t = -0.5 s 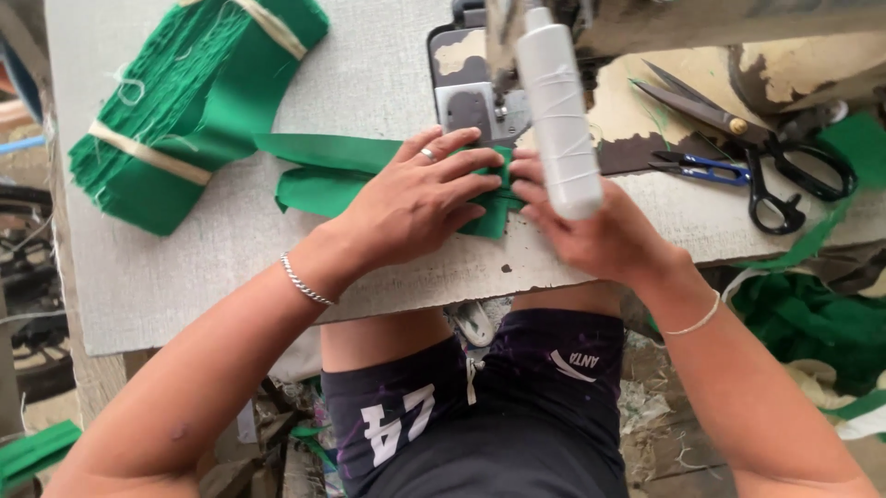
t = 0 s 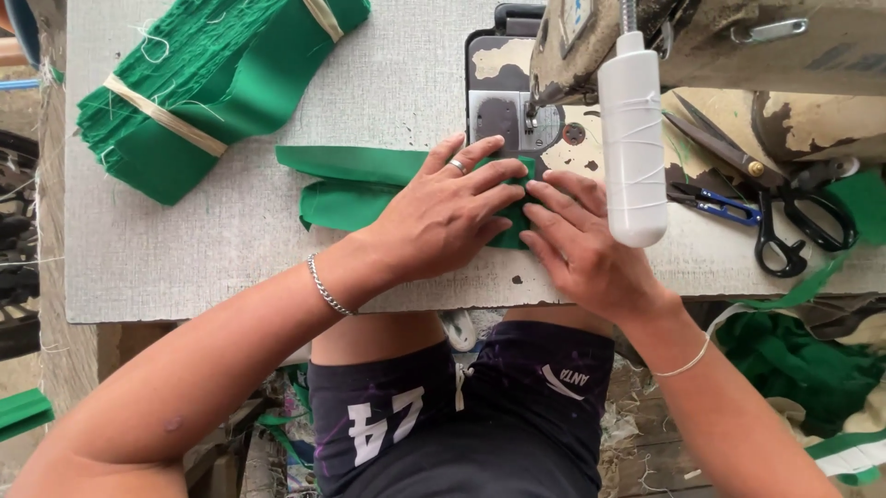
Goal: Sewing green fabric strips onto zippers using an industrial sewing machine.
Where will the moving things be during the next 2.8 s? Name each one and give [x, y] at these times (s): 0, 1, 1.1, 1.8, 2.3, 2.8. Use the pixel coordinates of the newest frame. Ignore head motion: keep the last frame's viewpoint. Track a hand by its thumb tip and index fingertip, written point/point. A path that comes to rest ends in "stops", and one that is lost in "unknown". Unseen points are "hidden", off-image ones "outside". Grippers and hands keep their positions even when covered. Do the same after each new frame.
left hand: [507, 224]/[519, 195] [530, 160]/[535, 133] [532, 162]/[533, 138] [527, 170]/[514, 171] [515, 223]/[530, 192] [511, 225]/[527, 192]
right hand: [523, 233]/[522, 208] [529, 231]/[526, 207] [529, 233]/[525, 209] [534, 230]/[545, 216] [527, 236]/[532, 213] [550, 195]/[548, 172]

